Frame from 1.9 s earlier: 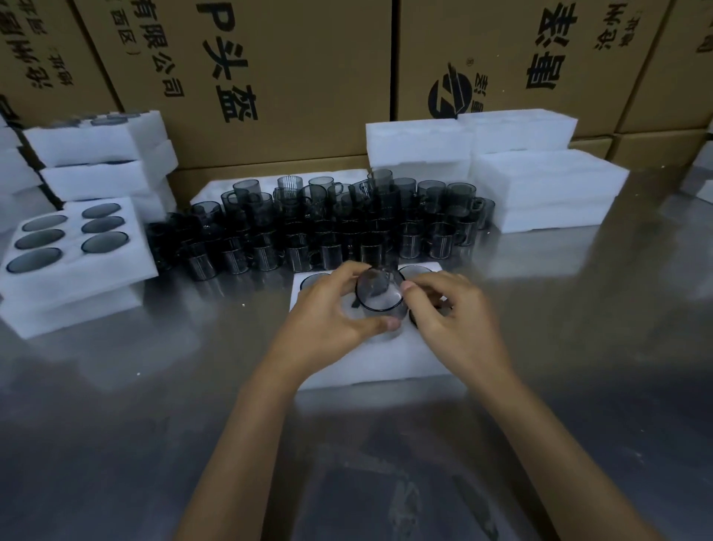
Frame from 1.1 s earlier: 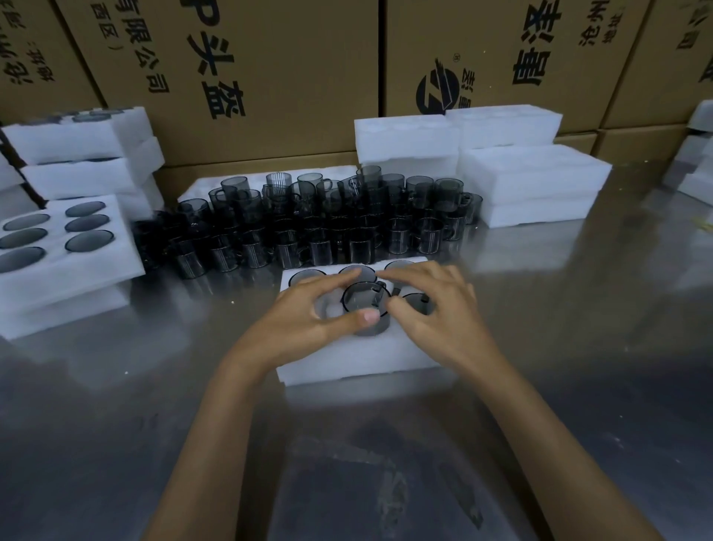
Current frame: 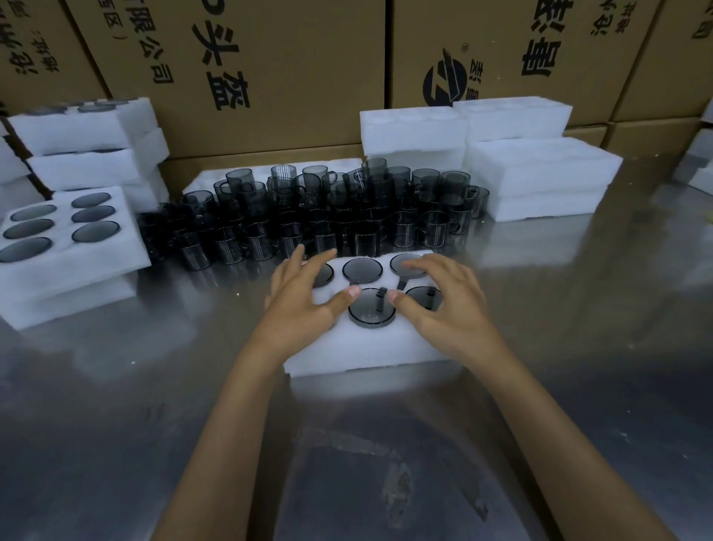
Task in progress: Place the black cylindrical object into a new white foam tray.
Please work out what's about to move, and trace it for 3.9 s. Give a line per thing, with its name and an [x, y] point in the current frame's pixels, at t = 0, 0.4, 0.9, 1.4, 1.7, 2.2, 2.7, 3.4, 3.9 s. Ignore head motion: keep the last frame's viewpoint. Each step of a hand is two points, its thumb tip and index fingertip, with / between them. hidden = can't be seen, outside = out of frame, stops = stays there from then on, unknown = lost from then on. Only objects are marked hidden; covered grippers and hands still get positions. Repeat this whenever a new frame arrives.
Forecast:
smoky black glass mug: [404, 232] [404, 232] [404, 232] [367, 239] [353, 216] [363, 237] [313, 296] [310, 311] [311, 314]
left hand: [358, 287]/[339, 245] [359, 291]/[310, 241] [328, 264]/[300, 239] [296, 265]/[298, 250] [298, 267]/[302, 246] [346, 263]/[351, 209] [306, 253]/[300, 282] [316, 285]/[305, 271] [325, 293]/[308, 263]
right hand: [391, 292]/[400, 262] [387, 293]/[408, 250] [408, 273]/[415, 249] [358, 243]/[361, 240] [363, 232]/[362, 226] [367, 268]/[389, 205] [310, 317]/[335, 276] [320, 312]/[328, 291] [325, 315]/[335, 305]

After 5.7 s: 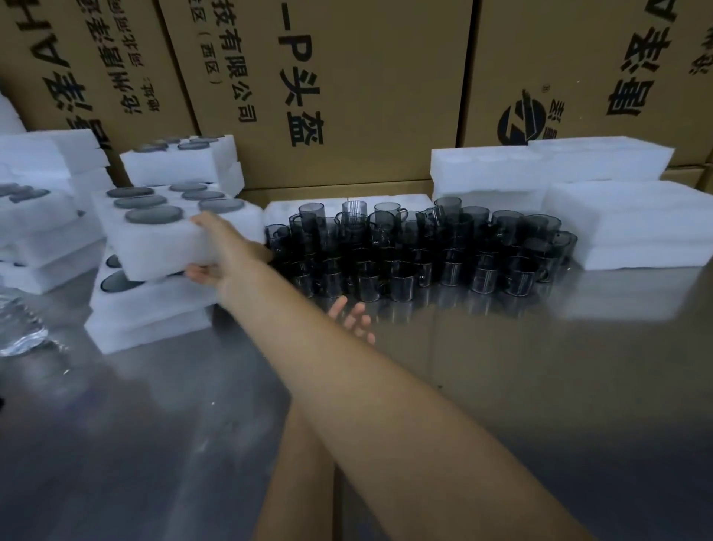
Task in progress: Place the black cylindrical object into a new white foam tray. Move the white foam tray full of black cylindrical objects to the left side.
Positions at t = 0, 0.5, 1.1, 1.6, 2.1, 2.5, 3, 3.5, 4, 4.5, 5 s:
smoky black glass mug: [139, 202] [133, 212] [125, 222] stops
smoky black glass mug: [130, 192] [129, 200] [128, 209] stops
white foam tray with mugs: [176, 226] [162, 232] [148, 238] stops
white foam tray: [632, 210] [632, 210] [632, 210] [632, 210] [651, 212] [652, 223] [526, 356] [520, 359] [525, 360] [520, 399] [539, 402]
smoky black glass mug: [540, 231] [540, 231] [540, 231] [540, 231] [540, 231] [540, 231] [540, 231] [542, 231] [553, 215] [471, 319] [460, 320]

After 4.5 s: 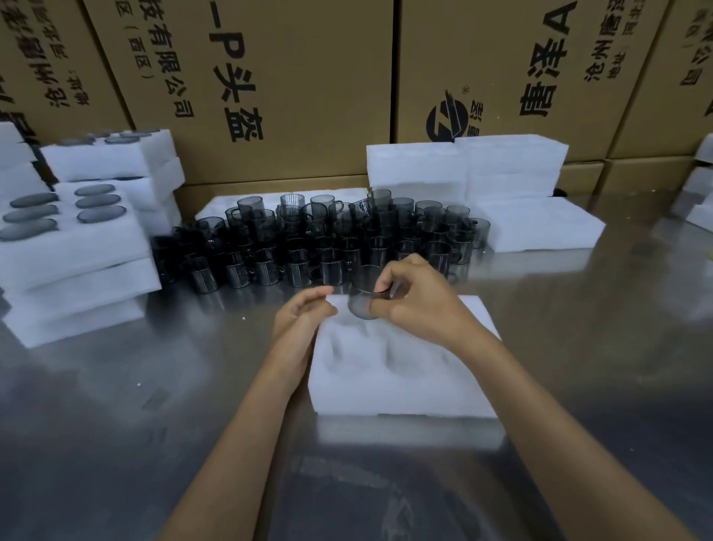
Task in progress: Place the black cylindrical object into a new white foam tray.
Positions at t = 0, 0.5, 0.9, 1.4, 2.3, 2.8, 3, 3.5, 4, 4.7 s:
white foam tray: [403, 355] [401, 350] [401, 350] [401, 350] [401, 350] [388, 338] [388, 339] [394, 344] stops
smoky black glass mug: [369, 291] [362, 293] [347, 300] [347, 309] [335, 299] stops
smoky black glass mug: [438, 258] [438, 258] [438, 258] [438, 258] [438, 258] [426, 254] [419, 254] [370, 267] [385, 274] [379, 294]
left hand: [335, 311]/[336, 290] [363, 306]/[351, 267] [349, 312]/[338, 273] [344, 305]/[342, 287] [321, 310]/[321, 288] [320, 295]/[315, 284] [320, 292]/[314, 284] [365, 297]/[354, 243] [384, 298]/[373, 259] [374, 290]/[369, 271]
right hand: [358, 308]/[378, 300] [374, 286]/[368, 270] [361, 299]/[357, 276] [361, 310]/[357, 286] [383, 283]/[374, 273] [417, 263]/[408, 254] [410, 261]/[401, 258] [374, 292]/[371, 282] [418, 280]/[403, 258] [420, 299]/[392, 272]

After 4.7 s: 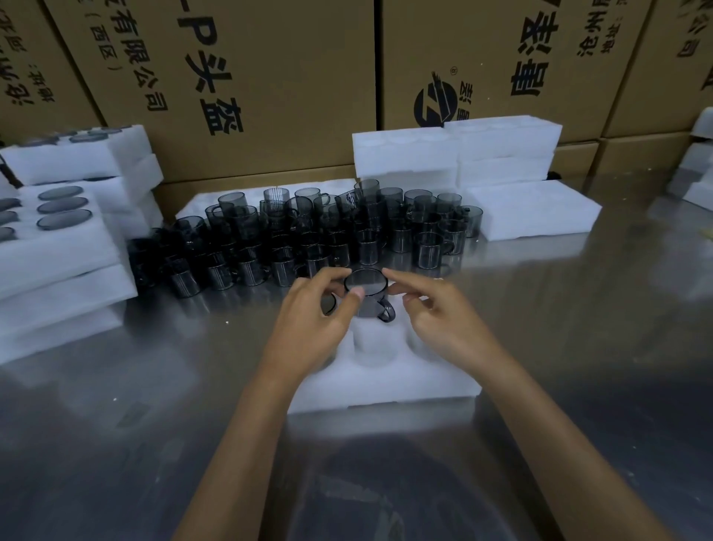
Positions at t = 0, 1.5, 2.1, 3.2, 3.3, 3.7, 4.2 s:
smoky black glass mug: [428, 251] [428, 251] [421, 251] [469, 272] [475, 258] [416, 256] [432, 259]
left hand: [360, 289]/[354, 269] [348, 279]/[346, 295] [364, 278]/[343, 281] [356, 294]/[346, 291] [354, 289]/[351, 285] [400, 280]/[378, 226] [420, 285]/[393, 242]
right hand: [410, 297]/[379, 269] [455, 276]/[457, 263] [435, 266]/[443, 250] [474, 291]/[468, 296] [474, 285]/[471, 287] [422, 291]/[424, 287] [427, 289]/[437, 286]

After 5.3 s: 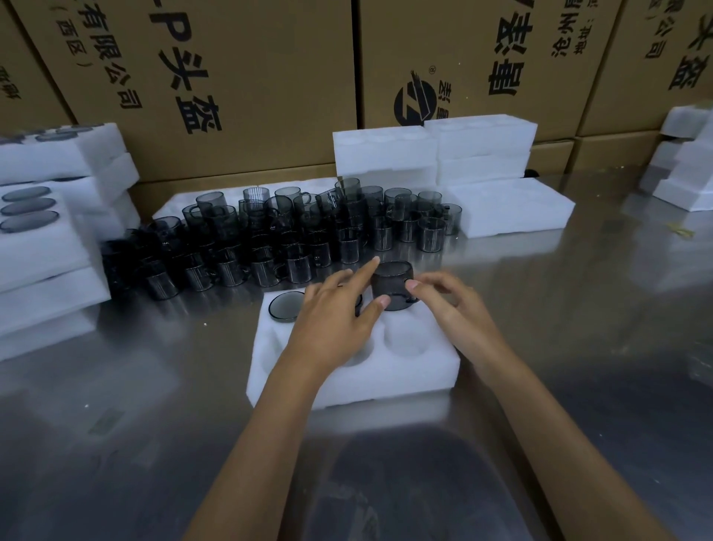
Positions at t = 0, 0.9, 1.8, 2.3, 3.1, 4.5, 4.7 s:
smoky black glass mug: [297, 263] [297, 263] [297, 263] [297, 263] [293, 257] [313, 290] [300, 306]
left hand: [384, 293]/[376, 251] [374, 288]/[377, 263] [375, 300]/[388, 293] [375, 298]/[390, 294] [277, 277]/[266, 257] [275, 297]/[284, 262] [265, 294]/[272, 280]
right hand: [409, 280]/[405, 276] [414, 282]/[401, 270] [407, 297]/[409, 293] [408, 292]/[408, 278] [302, 267]/[300, 265] [300, 325]/[317, 276] [285, 344]/[294, 280]

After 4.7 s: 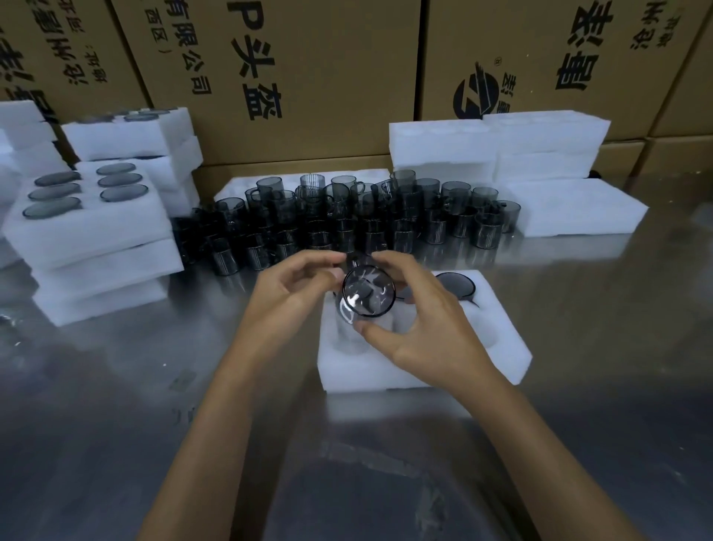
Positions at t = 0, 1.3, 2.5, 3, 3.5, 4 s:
smoky black glass mug: [367, 289] [353, 329] stops
smoky black glass mug: [321, 244] [321, 244] [321, 244] [323, 250] [324, 239] [365, 229]
left hand: [340, 273]/[347, 261] [340, 317]/[329, 287] [336, 294]/[334, 288] [316, 262]/[316, 233] [324, 261]/[326, 255] [347, 256]/[358, 247]
right hand: [357, 323]/[370, 261] [372, 314]/[348, 294] [372, 314]/[344, 305] [480, 272]/[455, 270] [474, 278]/[447, 274] [440, 272]/[440, 216]

